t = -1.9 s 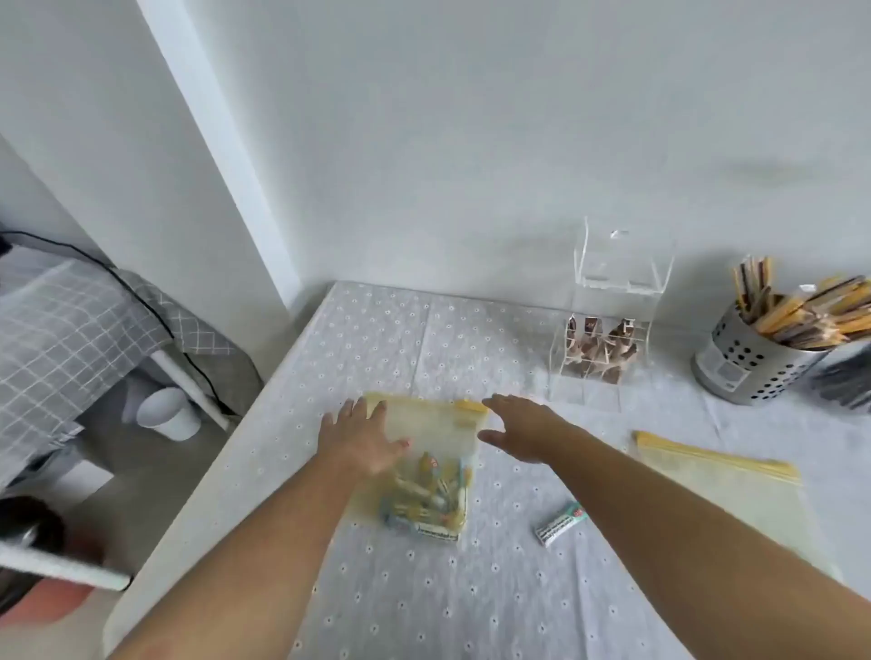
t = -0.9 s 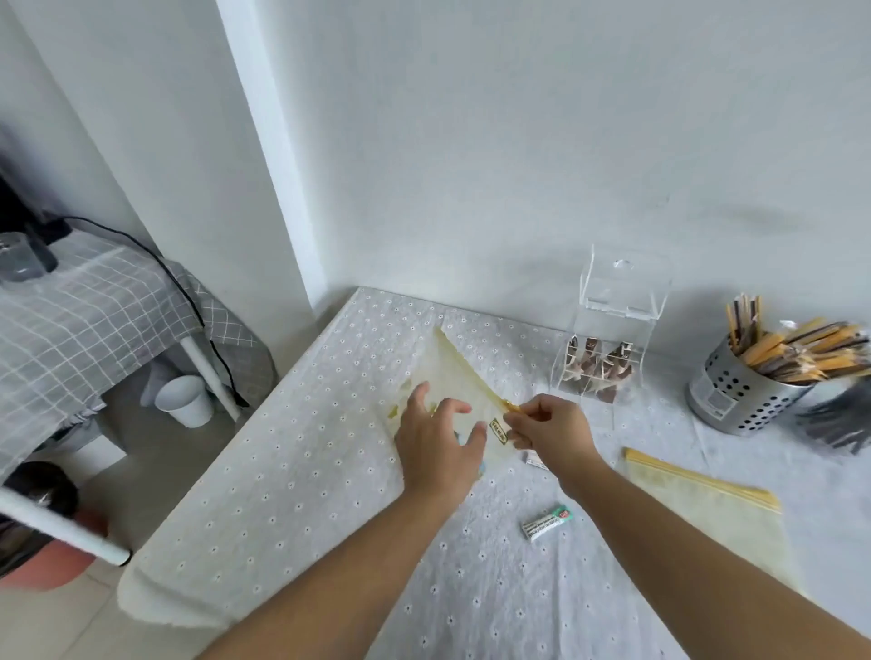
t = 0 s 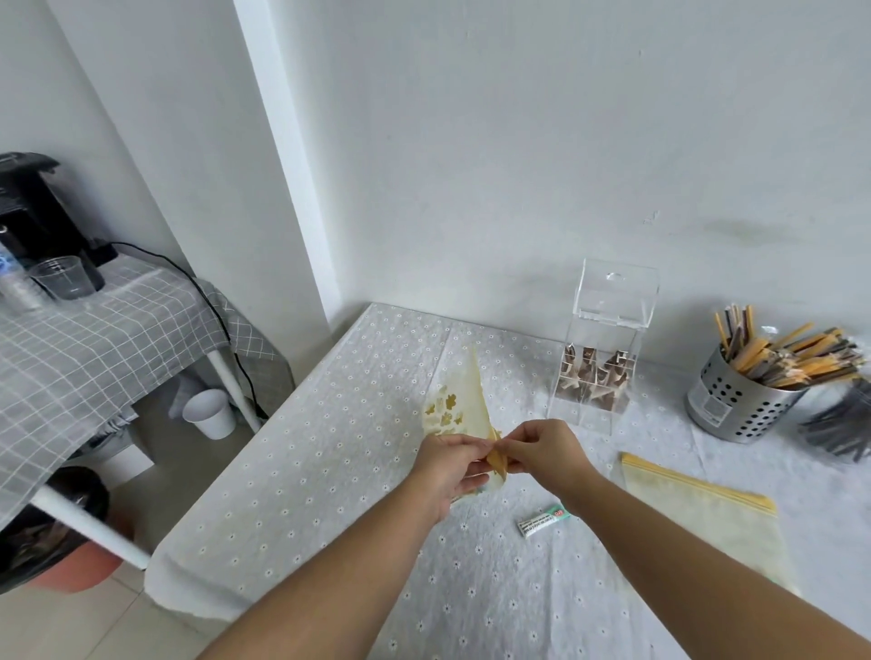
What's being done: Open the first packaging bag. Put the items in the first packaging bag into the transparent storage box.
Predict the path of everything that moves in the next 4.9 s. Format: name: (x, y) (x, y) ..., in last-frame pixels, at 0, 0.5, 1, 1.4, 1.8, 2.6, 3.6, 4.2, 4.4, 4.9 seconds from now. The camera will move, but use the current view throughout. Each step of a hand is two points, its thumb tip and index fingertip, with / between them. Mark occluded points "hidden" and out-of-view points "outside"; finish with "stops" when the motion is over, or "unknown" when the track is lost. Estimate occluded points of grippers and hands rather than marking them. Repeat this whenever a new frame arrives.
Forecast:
yellow zip bag of blue sachets: (460, 418) (460, 416) (477, 422) (486, 449) (493, 453) (498, 436) (495, 427) stops
left hand: (493, 445)/(495, 447) (490, 445)/(491, 449) (483, 454)/(485, 458) (479, 436)/(473, 443) (477, 441)/(473, 446) (466, 416)/(468, 411) (455, 446)/(468, 390) (453, 428)/(479, 379) (448, 428)/(474, 380) (450, 426)/(471, 376)
right hand: (495, 445)/(500, 455) (495, 442)/(493, 450) (503, 442)/(504, 443) (494, 440)/(503, 451) (518, 432)/(527, 422) (545, 421)/(553, 435) (528, 408)/(545, 430) (473, 455)/(467, 434) (468, 445)/(469, 440) (462, 441)/(460, 423)

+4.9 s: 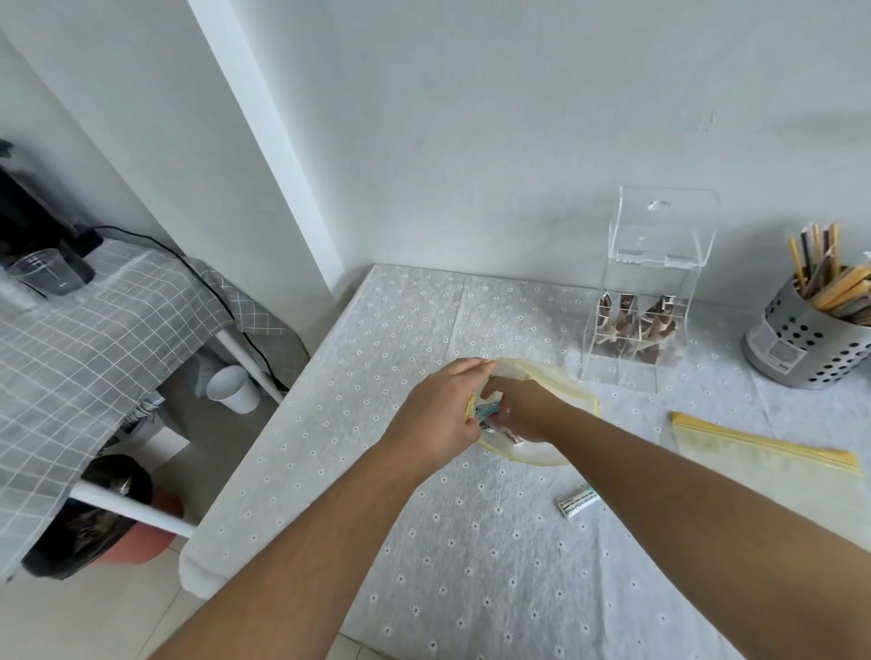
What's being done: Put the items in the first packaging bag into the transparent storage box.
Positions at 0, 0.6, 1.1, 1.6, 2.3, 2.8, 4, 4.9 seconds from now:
yellow zip bag of blue sachets: (531, 412) (528, 414) (521, 389) (515, 351) (540, 348) (541, 346) (535, 378) (536, 376)
bunch of blue and white sachets: hidden (492, 418) (497, 400) (574, 320) (618, 332) (604, 345) stops
left hand: (473, 412)/(493, 350) (472, 411)/(493, 351) (468, 392)/(485, 333) (466, 345)/(484, 296) (492, 346)/(505, 294) (492, 348)/(507, 295) (487, 381)/(511, 322) (484, 374)/(507, 314)
right hand: (489, 418)/(484, 397) (494, 406)/(485, 408) (505, 382)/(496, 388) (599, 300)/(598, 300) (634, 310)/(625, 314) (628, 301)/(620, 298) (511, 397)/(517, 402) (504, 374)/(500, 380)

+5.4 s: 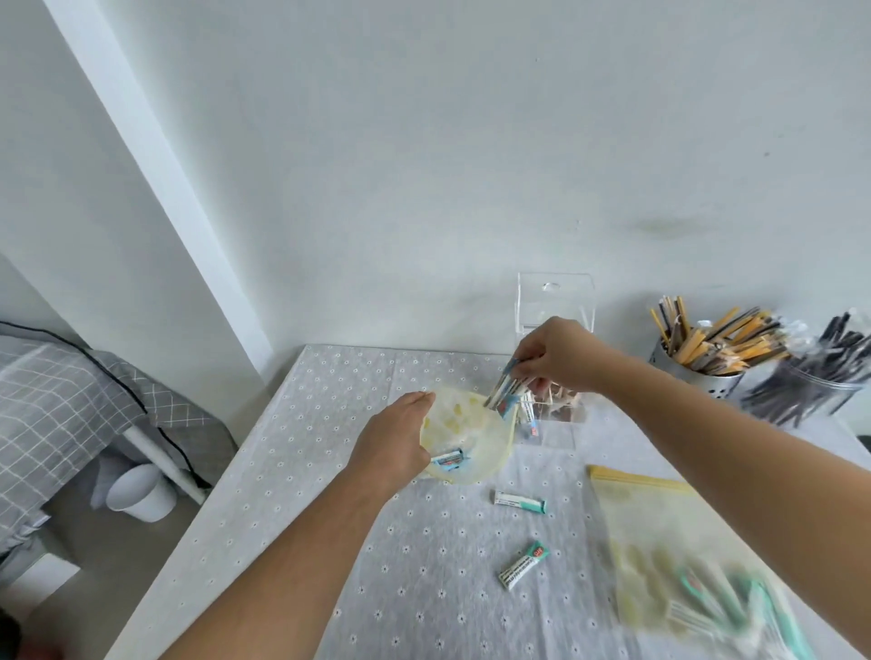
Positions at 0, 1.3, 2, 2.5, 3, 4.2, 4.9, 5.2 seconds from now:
yellow zip bag of blue sachets: (465, 435) (461, 438) (463, 463) (464, 459) (466, 464) (471, 425) stops
bunch of blue and white sachets: (505, 389) (532, 418) (532, 418) (532, 418) (532, 418) hidden hidden hidden
bunch of blue and white sachets: hidden hidden hidden hidden (433, 465) (540, 377) (527, 406) (527, 406)
left hand: (417, 442)/(432, 383) (415, 445)/(427, 384) (412, 472)/(435, 408) (417, 472)/(435, 406) (415, 468)/(435, 405) (424, 430)/(438, 370) (429, 431)/(442, 370) (426, 437)/(437, 375)
right hand: (517, 373)/(517, 377) (508, 374)/(502, 370) (445, 483)/(435, 448) (450, 482)/(447, 460) (437, 460)/(436, 458) (555, 354)/(538, 358) (532, 376)/(519, 375) (497, 394)/(488, 384)

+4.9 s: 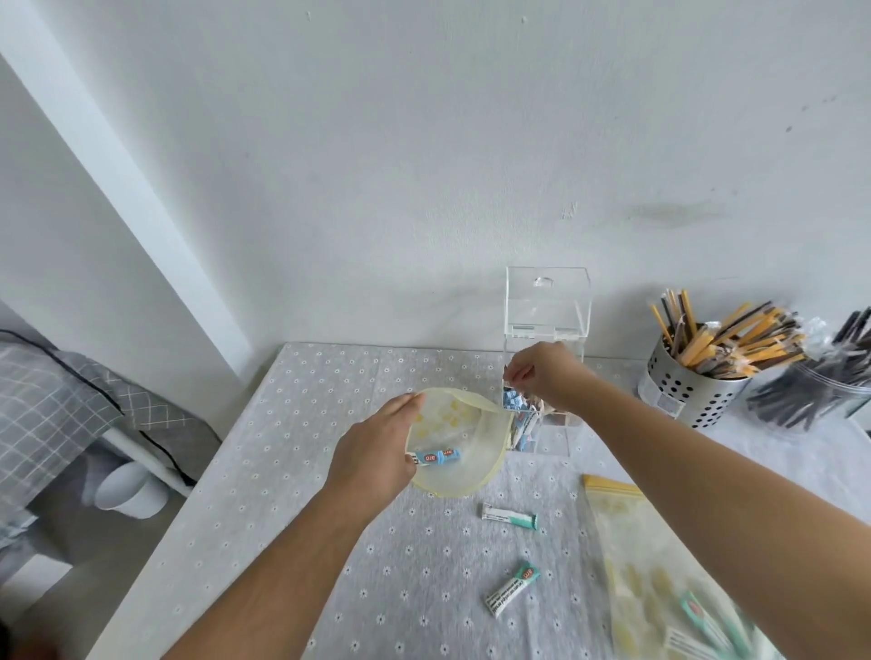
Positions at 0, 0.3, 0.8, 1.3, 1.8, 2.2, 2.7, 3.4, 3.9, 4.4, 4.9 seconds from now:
yellow zip bag of blue sachets: (457, 441) (454, 444) (460, 475) (455, 466) (457, 469) (448, 449) (450, 450) (457, 449) (459, 453) (461, 453) (452, 443)
bunch of blue and white sachets: (435, 456) (435, 456) (435, 456) (420, 470) (419, 456) (442, 460) (541, 362) (519, 400) (523, 411) stops
left hand: (408, 448)/(422, 381) (404, 456)/(415, 387) (408, 486)/(429, 414) (406, 476)/(424, 407) (403, 474)/(424, 404) (406, 467)/(424, 396) (398, 466)/(414, 393) (407, 458)/(424, 388) (409, 464)/(426, 392) (412, 464)/(429, 395) (394, 453)/(427, 392)
right hand: (522, 383)/(509, 381) (482, 410)/(471, 398) (426, 481)/(428, 446) (434, 469)/(444, 477) (419, 460)/(426, 469) (456, 445)/(449, 445) (551, 347)/(546, 346) (537, 390)/(527, 393) (522, 394)/(510, 392) (537, 389)/(524, 393) (503, 440)/(492, 408)

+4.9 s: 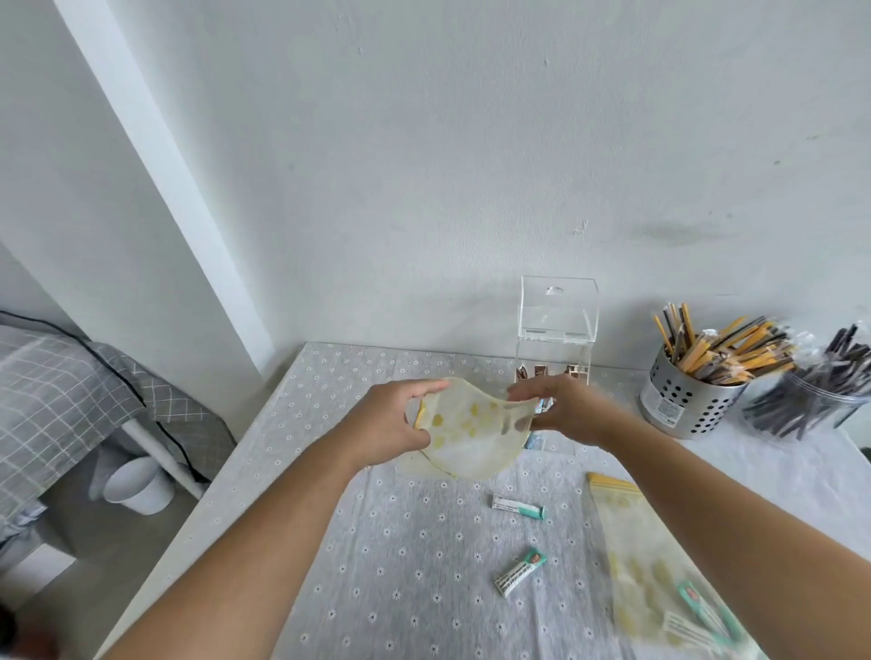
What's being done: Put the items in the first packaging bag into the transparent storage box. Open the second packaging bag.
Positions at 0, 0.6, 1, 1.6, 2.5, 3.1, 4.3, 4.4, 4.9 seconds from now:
yellow zip bag of blue sachets: (471, 429) (414, 482) (390, 509) (389, 518) stops
yellow zip bag of green sachets: (670, 565) (670, 565) (670, 565) (670, 565) (670, 565) (698, 556) (710, 583) (709, 584) (703, 579)
left hand: (421, 431)/(451, 379) (363, 460)/(358, 476) (356, 499)/(332, 464) (379, 537)/(369, 486) (640, 538)/(600, 480) (619, 495)/(626, 496) (656, 475)/(666, 479) (653, 475)/(666, 482) (666, 479)/(669, 486)
right hand: (518, 428)/(508, 400) (464, 435)/(463, 438) (411, 488)/(428, 446) (391, 531)/(404, 481) (656, 533)/(653, 472) (688, 487)/(696, 489) (665, 477)/(667, 490) (668, 477)/(672, 492) (673, 472)/(674, 489)

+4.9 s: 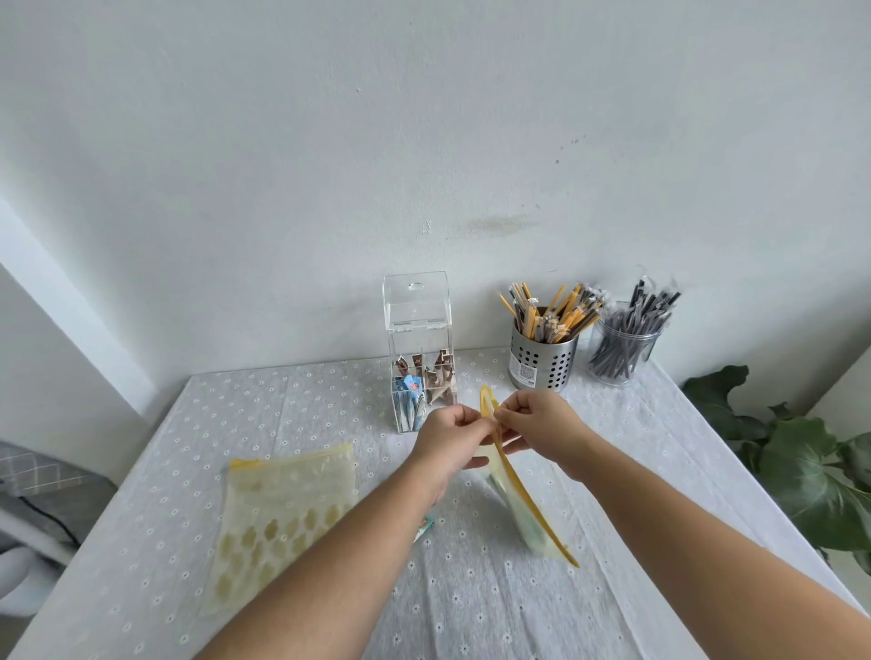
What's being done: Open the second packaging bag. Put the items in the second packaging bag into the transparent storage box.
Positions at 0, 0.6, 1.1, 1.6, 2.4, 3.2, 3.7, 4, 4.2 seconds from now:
yellow zip bag of green sachets: (525, 490) (533, 480) (508, 459) (494, 426) (501, 421) (508, 421) (523, 457) (521, 432) (506, 453)
left hand: (492, 418)/(494, 424) (483, 421)/(488, 426) (477, 408)/(477, 416) (437, 411)/(438, 422) (463, 415)/(457, 379) (485, 437)/(482, 379) (491, 440)/(497, 418) (478, 459)/(491, 393) (476, 466)/(489, 395)
right hand: (499, 413)/(497, 425) (511, 420)/(505, 432) (502, 429)/(507, 451) (547, 388)/(559, 412) (525, 376)/(542, 398) (541, 413)/(562, 423) (558, 407)/(555, 406) (552, 396)/(555, 383) (510, 429)/(502, 423)

